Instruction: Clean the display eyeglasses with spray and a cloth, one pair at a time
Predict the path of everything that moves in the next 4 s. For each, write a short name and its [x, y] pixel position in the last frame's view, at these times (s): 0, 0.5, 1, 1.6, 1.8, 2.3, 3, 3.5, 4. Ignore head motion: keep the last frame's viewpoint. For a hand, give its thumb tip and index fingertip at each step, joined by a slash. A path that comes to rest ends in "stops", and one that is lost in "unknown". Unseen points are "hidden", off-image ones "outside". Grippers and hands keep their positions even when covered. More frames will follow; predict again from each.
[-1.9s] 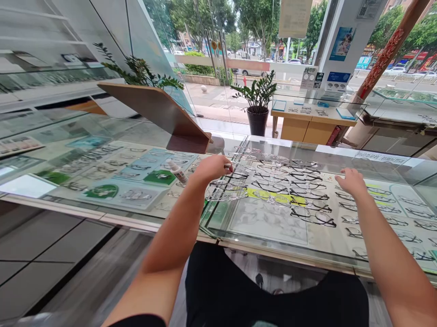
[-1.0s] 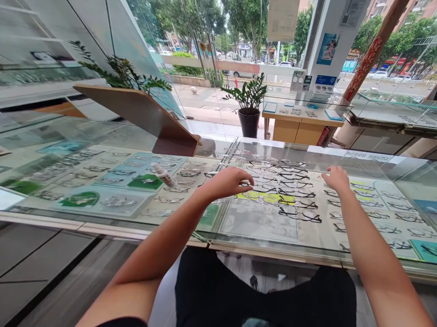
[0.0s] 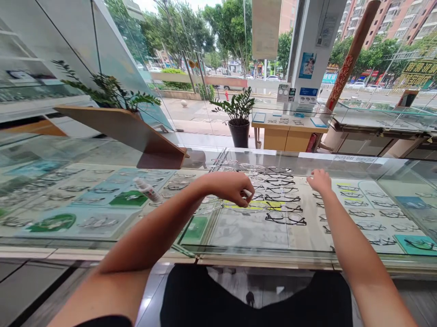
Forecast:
clear-framed eyeglasses: [249, 205] [269, 129] [266, 128] [269, 123] [270, 123] [275, 114] [268, 114] [255, 103] [260, 108]
beige cleaning cloth: hidden [242, 129] [234, 136] [246, 134] [248, 135] [243, 129] [241, 126] [234, 124] [232, 125]
left hand: [245, 204]/[243, 207] [268, 132]/[260, 136] [267, 131]/[252, 140] [279, 131]/[261, 135] [275, 131]/[260, 134] [268, 128]/[260, 135] [269, 118]/[260, 129] [258, 110]/[253, 122] [263, 118]/[256, 125]
right hand: [309, 176]/[311, 174] [316, 164]/[311, 163] [273, 130]/[277, 137] [270, 137]/[276, 145] [273, 135]/[278, 145] [308, 109]/[314, 100] [293, 128]/[294, 97] [286, 140]/[282, 123] [247, 136]/[251, 123]

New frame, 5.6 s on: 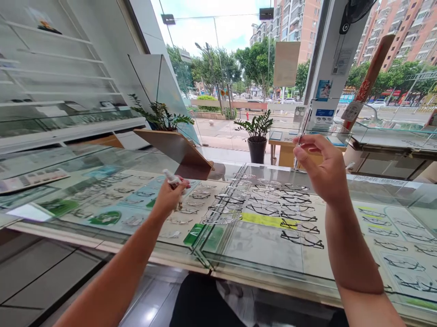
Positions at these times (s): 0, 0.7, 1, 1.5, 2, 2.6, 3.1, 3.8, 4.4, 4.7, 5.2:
clear-framed eyeglasses: [302, 136] [298, 142] [285, 146] [287, 146] [298, 141] [303, 138] [305, 137] [309, 136] [307, 138] [300, 141] [300, 142]
small white spray bottle: hidden [264, 144] [257, 145] [264, 147] [269, 148] [221, 162] [216, 170] stops
beige cleaning cloth: hidden [260, 175] [254, 168] [256, 171] [257, 174] [206, 183] [204, 178] [199, 169] [266, 164] [266, 163] [273, 170]
right hand: [296, 148]/[292, 143] [293, 148]/[289, 149] [284, 151]/[280, 153] [288, 148]/[284, 151] [300, 140]/[293, 142] [306, 138]/[296, 138] [308, 137]/[298, 138] [312, 135]/[306, 137] [308, 138]/[301, 141] [301, 140]/[296, 143] [300, 141]/[296, 144]

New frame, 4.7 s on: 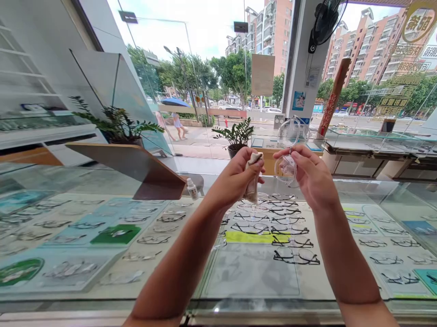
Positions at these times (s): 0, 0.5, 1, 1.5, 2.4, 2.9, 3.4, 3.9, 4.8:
clear-framed eyeglasses: [288, 152] [288, 153] [281, 154] [277, 154] [276, 153] [270, 153] [265, 152] [264, 154] [274, 158]
beige cleaning cloth: [253, 177] [261, 184] [261, 183] [263, 183] [266, 181] [261, 183] [253, 181] [257, 178] [262, 181]
left hand: [271, 161]/[257, 160] [274, 163]/[267, 168] [271, 155]/[260, 163] [269, 156]/[260, 163] [272, 162]/[260, 163] [269, 166]/[256, 163] [263, 165]/[249, 160] [265, 166]/[250, 160] [272, 170]/[258, 161]
right hand: [290, 151]/[283, 154] [288, 152]/[284, 155] [280, 157]/[275, 158] [278, 155]/[274, 156] [275, 155]/[275, 155] [271, 157]/[269, 156] [265, 180]/[266, 180] [272, 166]/[276, 167] [274, 157]/[270, 159]

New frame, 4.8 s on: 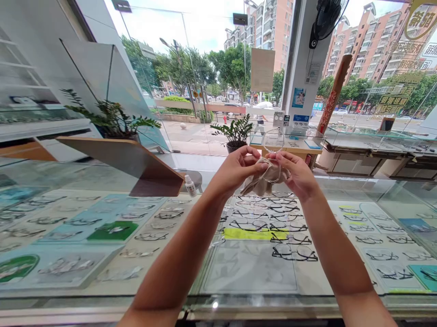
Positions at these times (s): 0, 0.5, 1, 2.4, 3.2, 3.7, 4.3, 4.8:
clear-framed eyeglasses: [273, 155] [278, 154] [277, 152] [277, 151] [282, 147] stops
beige cleaning cloth: [262, 178] [267, 175] [265, 176] [269, 175] [270, 176] [272, 174] stops
left hand: [272, 168]/[257, 158] [275, 157]/[279, 164] [276, 157]/[277, 165] [280, 169]/[275, 170] [286, 172]/[278, 171] [283, 171]/[282, 167] [285, 173]/[278, 175] [289, 170]/[282, 166]
right hand: [274, 154]/[269, 157] [277, 150]/[272, 152] [277, 151]/[272, 154] [279, 151]/[274, 156] [282, 149]/[280, 152] [285, 146]/[282, 152] stops

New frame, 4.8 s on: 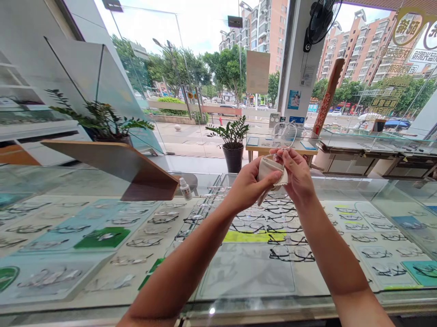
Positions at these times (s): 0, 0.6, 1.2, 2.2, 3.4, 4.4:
beige cleaning cloth: [271, 175] [265, 175] [265, 178] [271, 177] [277, 181] [279, 183]
left hand: [285, 172]/[278, 168] [284, 165]/[277, 162] [276, 160]/[276, 159] [283, 176]/[277, 171] [278, 167]/[282, 171] [289, 160]/[287, 161]

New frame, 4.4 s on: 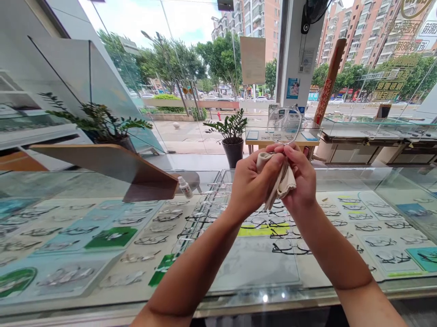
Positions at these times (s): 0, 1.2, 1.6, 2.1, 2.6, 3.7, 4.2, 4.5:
clear-framed eyeglasses: [285, 142] [278, 146] [272, 147] [284, 143] [270, 164] [263, 162] [261, 162] [264, 164]
beige cleaning cloth: [277, 177] [276, 174] [267, 178] [269, 168] [253, 163] [255, 164] [253, 167] [255, 168]
left hand: [286, 153]/[285, 153] [282, 171]/[284, 161] [271, 155]/[276, 155] [258, 146]/[260, 170] [238, 137]/[252, 156] [263, 164]/[261, 156] [262, 155]/[255, 155] [252, 145]/[253, 157]
right hand: [282, 146]/[280, 153] [281, 146]/[279, 153] [270, 148]/[270, 156] [286, 140]/[284, 145] [268, 157]/[273, 162] [263, 160]/[267, 164] [259, 163]/[264, 168] [262, 162]/[267, 167]

